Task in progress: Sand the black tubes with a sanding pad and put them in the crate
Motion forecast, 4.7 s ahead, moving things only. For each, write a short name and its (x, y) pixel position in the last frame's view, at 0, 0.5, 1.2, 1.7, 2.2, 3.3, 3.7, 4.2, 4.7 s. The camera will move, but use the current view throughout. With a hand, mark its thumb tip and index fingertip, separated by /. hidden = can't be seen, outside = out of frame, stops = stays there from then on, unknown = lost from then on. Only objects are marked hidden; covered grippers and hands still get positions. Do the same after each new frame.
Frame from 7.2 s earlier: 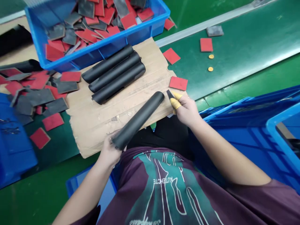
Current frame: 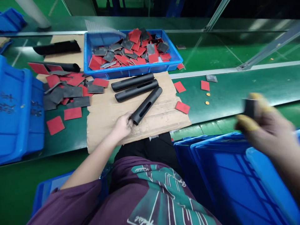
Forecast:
black slotted tube: (147, 105) (153, 122) (154, 122) (153, 124) (149, 122) (153, 123) (149, 123) (146, 123) (145, 129)
red and gray sanding pad: (250, 109) (159, 116) (157, 121) (168, 106) (152, 121) (160, 111) (156, 114) (143, 130) (166, 106)
left hand: (134, 122)/(137, 114) (139, 140)/(145, 131) (136, 135)/(144, 123) (136, 136)/(143, 126) (141, 132)/(141, 124) (136, 138)/(143, 124) (143, 136)/(143, 129) (141, 133)/(135, 138) (137, 143)/(138, 134)
right hand: (235, 117)/(235, 103) (157, 120)/(153, 111) (158, 122)/(155, 114) (164, 114)/(162, 109) (155, 122)/(150, 117) (156, 123)/(153, 117) (154, 124)/(148, 118) (147, 130)/(143, 124) (162, 114)/(159, 109)

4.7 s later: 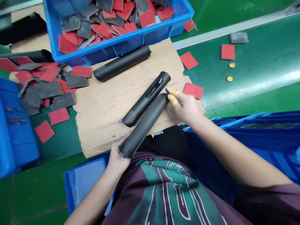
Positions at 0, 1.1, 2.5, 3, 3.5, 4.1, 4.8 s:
black slotted tube: (144, 126) (143, 126) (140, 125) (144, 123) (140, 125) (137, 128) (137, 131)
red and gray sanding pad: (169, 93) (156, 104) (157, 96) (151, 103) (133, 137) (147, 112) (151, 106)
left hand: (136, 146)/(136, 135) (133, 150)/(135, 135) (137, 144)/(137, 153) (128, 156)/(132, 132) (129, 153)/(135, 135) (127, 157)/(132, 148) (130, 154)/(128, 156)
right hand: (165, 106)/(160, 99) (152, 118)/(147, 110) (159, 102)/(154, 95) (147, 116)/(143, 107) (136, 140)/(130, 131) (145, 124)/(142, 115) (148, 118)/(146, 110)

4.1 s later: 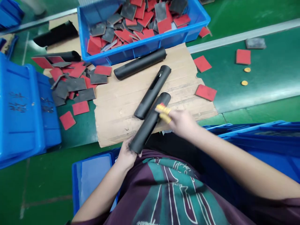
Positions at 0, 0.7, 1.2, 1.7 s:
black slotted tube: (150, 122) (150, 125) (152, 128) (154, 128)
red and gray sanding pad: (160, 108) (164, 103) (161, 114) (175, 103)
left hand: (140, 148)/(144, 141) (143, 145)/(141, 147) (142, 148)/(145, 136) (138, 150)/(143, 133)
right hand: (158, 119)/(155, 111) (161, 114)/(158, 107) (164, 113)/(160, 107) (169, 108)/(169, 98)

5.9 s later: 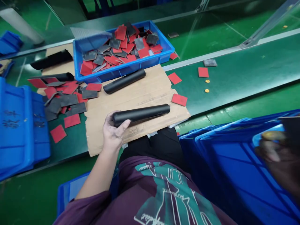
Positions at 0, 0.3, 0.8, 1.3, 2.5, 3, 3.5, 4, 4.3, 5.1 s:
black slotted tube: (141, 114) (132, 119) (146, 118) (153, 121) (145, 126) (146, 128) (147, 129) (145, 130) stops
red and gray sanding pad: (291, 130) (197, 126) (156, 122) (163, 118) (157, 109) (150, 123) (164, 107) (149, 126) (153, 118) (158, 108)
left hand: (130, 120)/(118, 114) (118, 119)/(109, 113) (147, 105)/(142, 98) (145, 147)/(148, 125) (130, 138)/(136, 128) (130, 140)/(138, 131) (130, 141)/(139, 133) (132, 144)/(137, 132) (136, 143)/(136, 132) (132, 148)/(136, 132)
right hand: (297, 139)/(270, 124) (206, 121)/(186, 121) (142, 131)/(148, 112) (155, 118)/(158, 114) (153, 119)/(149, 113) (151, 122)/(147, 115) (159, 116)/(157, 111) (150, 127)/(147, 120) (152, 123)/(148, 115) (158, 111)/(154, 105)

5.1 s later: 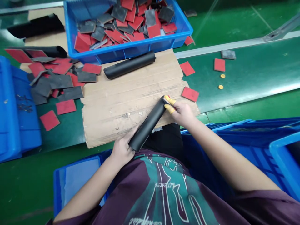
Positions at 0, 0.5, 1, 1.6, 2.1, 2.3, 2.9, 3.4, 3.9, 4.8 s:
red and gray sanding pad: (166, 101) (165, 105) (160, 114) (159, 113) (159, 113) (159, 113) (162, 110) (162, 108) (141, 139) (162, 109)
right hand: (166, 104)/(163, 97) (162, 115)/(157, 106) (159, 121)/(154, 112) (158, 121)/(153, 112) (158, 121)/(153, 113) (158, 120)/(153, 112) (160, 117)/(155, 108) (158, 119)/(152, 111) (149, 137)/(141, 130) (156, 125)/(150, 117)

